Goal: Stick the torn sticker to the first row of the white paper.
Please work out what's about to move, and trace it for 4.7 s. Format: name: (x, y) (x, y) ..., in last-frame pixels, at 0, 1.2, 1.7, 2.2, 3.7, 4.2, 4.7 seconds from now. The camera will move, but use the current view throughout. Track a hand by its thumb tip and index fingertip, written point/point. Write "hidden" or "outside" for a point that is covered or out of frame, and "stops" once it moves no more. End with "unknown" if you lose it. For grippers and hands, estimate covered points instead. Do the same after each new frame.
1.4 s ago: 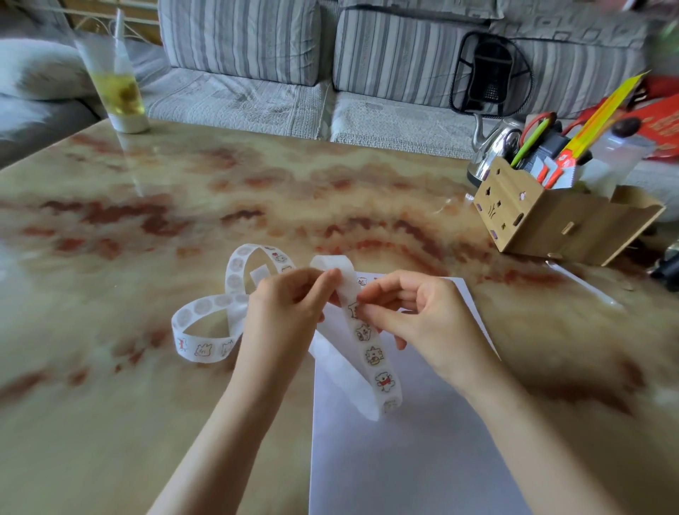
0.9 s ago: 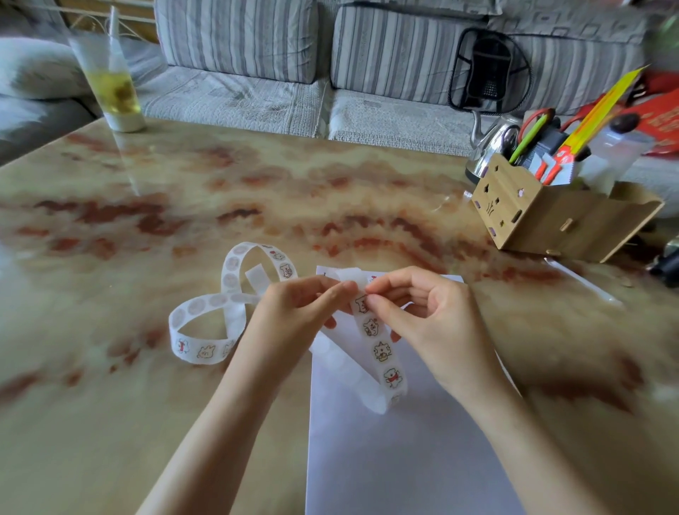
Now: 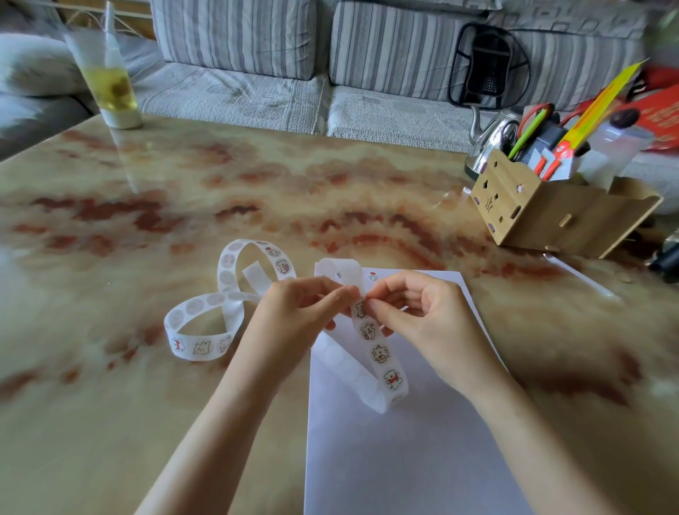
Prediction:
round cartoon sticker: (360, 310) (390, 275) stops
round cartoon sticker: (368, 331) (350, 340) (351, 341) (350, 340) (349, 338) (351, 318) (362, 305)
round cartoon sticker: (380, 355) (361, 351) (361, 353) (360, 352) (360, 349) (359, 339) (372, 326)
round cartoon sticker with red mark: (393, 379) (375, 371) (375, 372) (373, 371) (372, 370) (369, 363) (384, 350)
round cartoon sticker: (399, 401) (384, 395) (384, 395) (384, 396) (382, 393) (377, 388) (391, 374)
left hand: (354, 283)/(362, 301) (334, 307)/(335, 323) (334, 309)/(334, 323) (334, 306)/(335, 321) (333, 305)/(332, 320) (332, 275)/(337, 297) (352, 281)/(365, 299)
right hand: (367, 304)/(365, 300) (394, 272)/(396, 272) (395, 276)/(394, 277) (392, 277)/(393, 278) (403, 267)/(401, 263) (356, 318)/(360, 310) (369, 300)/(369, 295)

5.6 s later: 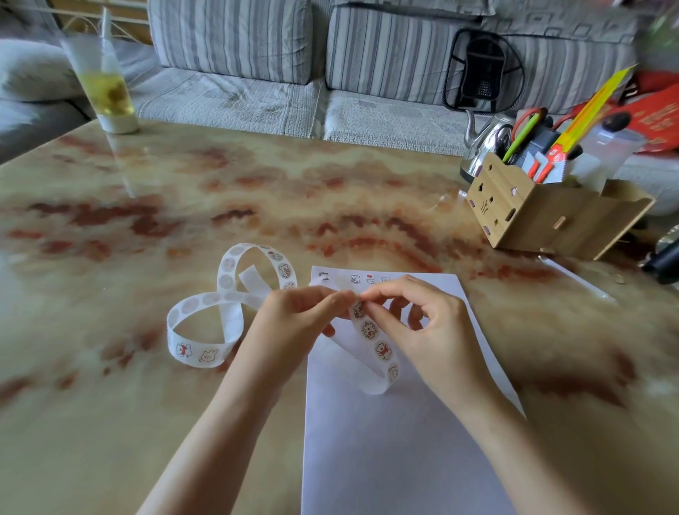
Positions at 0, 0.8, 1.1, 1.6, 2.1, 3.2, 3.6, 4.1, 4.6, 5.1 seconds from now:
round cartoon sticker: (359, 310) (360, 316) (357, 318) (413, 276) (401, 280) stops
round cartoon sticker: (370, 330) (372, 336) (368, 337) (358, 346) (354, 347) (354, 347) (354, 347) (353, 348) (354, 347) (352, 312)
round cartoon sticker with red mark: (383, 350) (387, 357) (382, 359) (373, 359) (369, 357) (369, 358) (368, 359) (367, 358) (368, 359) (363, 335)
round cartoon sticker: (393, 373) (395, 378) (391, 381) (383, 380) (381, 379) (380, 380) (379, 380) (379, 380) (379, 382) (375, 357)
left hand: (352, 286)/(364, 306) (355, 290)/(364, 316) (351, 292)/(362, 312) (340, 313)/(341, 331) (337, 315)/(338, 329) (335, 316)/(335, 327) (335, 317)/(335, 328) (335, 316)/(333, 327) (335, 315)/(335, 326) (328, 276)/(335, 295)
right hand: (366, 308)/(361, 303) (365, 311)/(364, 310) (360, 309)/(366, 312) (417, 273)/(417, 275) (404, 275)/(404, 277) (401, 279)/(401, 280) (398, 280)/(403, 277) (396, 272)/(408, 266) (411, 271)/(412, 267) (362, 305)/(361, 289)

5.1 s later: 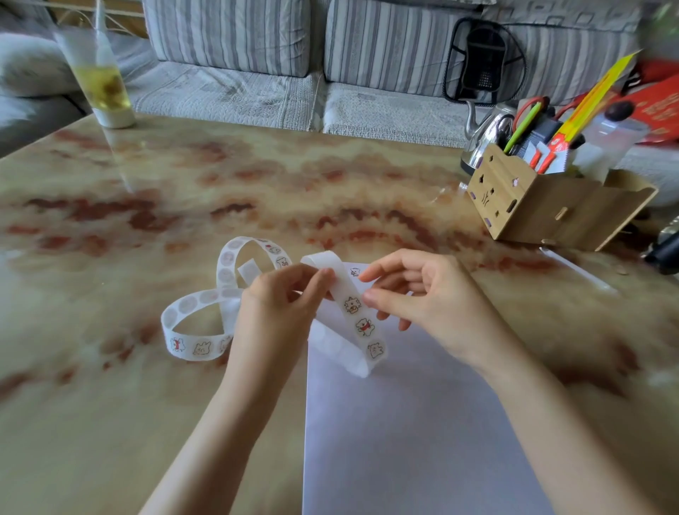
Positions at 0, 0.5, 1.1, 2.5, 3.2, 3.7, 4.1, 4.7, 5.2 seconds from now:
long white sticker strip: (228, 296) (230, 296) (230, 297) (232, 291) (247, 277) stops
round cartoon sticker: (352, 305) (358, 299) (360, 301) (423, 269) (415, 274) stops
left hand: (328, 268)/(335, 288) (334, 257)/(357, 291) (347, 273)/(358, 300) (342, 301)/(345, 323) (341, 308)/(342, 326) stops
right hand: (363, 297)/(361, 281) (364, 291)/(364, 287) (364, 295)/(362, 294) (429, 266)/(427, 267) (421, 270)/(420, 272) (419, 269)/(418, 271) (419, 270)/(418, 271) (412, 271)/(423, 265) (417, 266)/(428, 264)

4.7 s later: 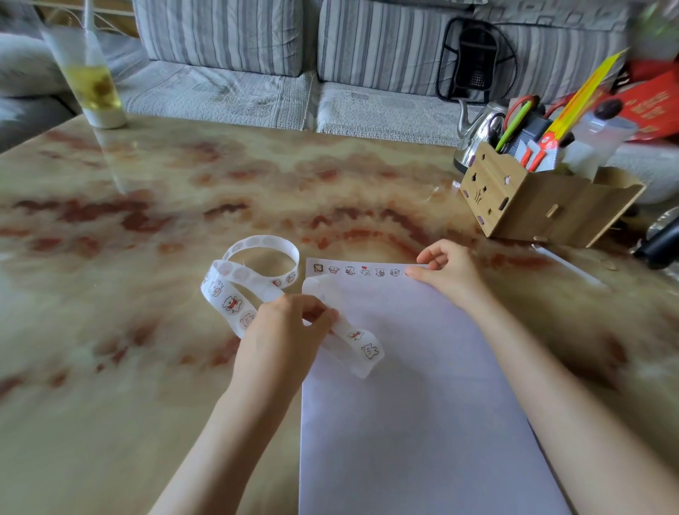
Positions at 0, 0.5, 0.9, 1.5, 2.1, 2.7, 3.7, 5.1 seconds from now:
round cartoon sticker with red mark: (354, 336) (354, 335) (358, 325) (354, 292) (354, 292) (359, 294) (427, 268) (425, 270)
round cartoon sticker: (369, 351) (370, 351) (370, 346) (361, 315) (360, 317) (361, 317) (354, 336) (353, 338)
round cartoon sticker: hidden hidden hidden (363, 334) (364, 337) (361, 338) (362, 355) (361, 357)
left hand: (335, 307)/(339, 324) (334, 307)/(337, 321) (332, 284)/(338, 304) (335, 258)/(351, 290) (341, 273)/(355, 290) (341, 280)/(351, 300) (339, 307)/(342, 322) (337, 309)/(338, 320)
right hand: (406, 269)/(417, 263) (411, 265)/(421, 262) (417, 245)/(413, 252) (361, 282)/(363, 278) (358, 287)/(354, 284) (362, 288)/(366, 293) (432, 266)/(430, 267) (430, 267)/(427, 267)

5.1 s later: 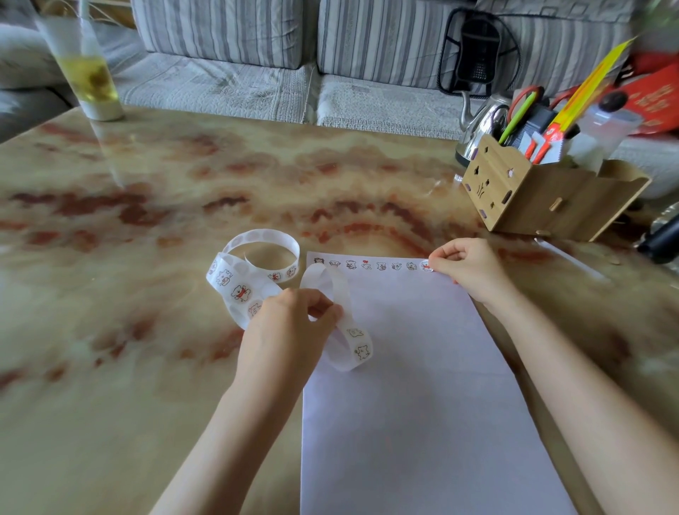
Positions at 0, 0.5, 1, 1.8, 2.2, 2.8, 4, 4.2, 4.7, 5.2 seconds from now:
long white sticker strip: (243, 276) (243, 277) (243, 276) (238, 275) (238, 277) (246, 275) (257, 272) stops
round cartoon sticker: (354, 332) (354, 333) (354, 334) (354, 300) (359, 293) (362, 296) (447, 261) stops
round cartoon sticker: (363, 351) (362, 353) (361, 353) (354, 322) (361, 313) (364, 317) (363, 339) stops
left hand: (338, 303)/(339, 314) (337, 302)/(340, 315) (338, 301)/(341, 314) (331, 256)/(343, 280) (326, 246)/(349, 283) (349, 273)/(359, 292) (345, 300)/(351, 316) stops
right hand: (432, 261)/(429, 261) (428, 265)/(428, 263) (428, 262)/(435, 254) (358, 298)/(360, 283) (360, 290)/(361, 283) (361, 291)/(362, 290) (446, 262)/(449, 264) stops

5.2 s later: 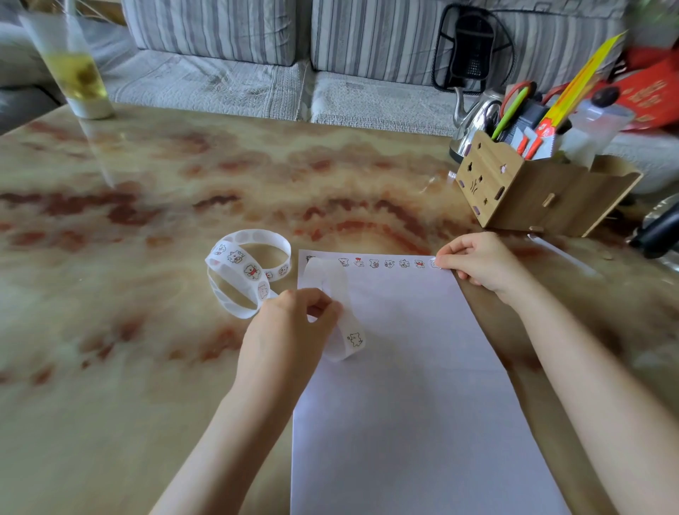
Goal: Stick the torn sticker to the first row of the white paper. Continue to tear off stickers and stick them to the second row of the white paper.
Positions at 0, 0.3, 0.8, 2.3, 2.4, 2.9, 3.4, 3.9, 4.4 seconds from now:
long white sticker strip: (247, 269) (247, 268) (247, 267) (238, 265) (237, 266) (239, 266) (239, 268) (261, 266) (249, 259)
round cartoon sticker: (354, 340) (354, 339) (354, 340) (333, 296) (334, 297) (334, 300) (337, 294) (322, 257) (252, 222)
left hand: (336, 300)/(343, 316) (336, 298)/(341, 317) (338, 299)/(342, 317) (324, 268)/(336, 295) (323, 269)/(336, 293) (327, 271)/(337, 292) (318, 276)/(326, 299) (276, 282)/(281, 305) (245, 269)/(255, 287)
right hand: (437, 263)/(438, 262) (433, 261)/(442, 252) (444, 256)/(445, 251) (337, 290)/(336, 290) (335, 291)/(338, 289) (333, 293)/(340, 292) (337, 289)/(341, 296) (328, 256)/(329, 256) (256, 223)/(260, 219)

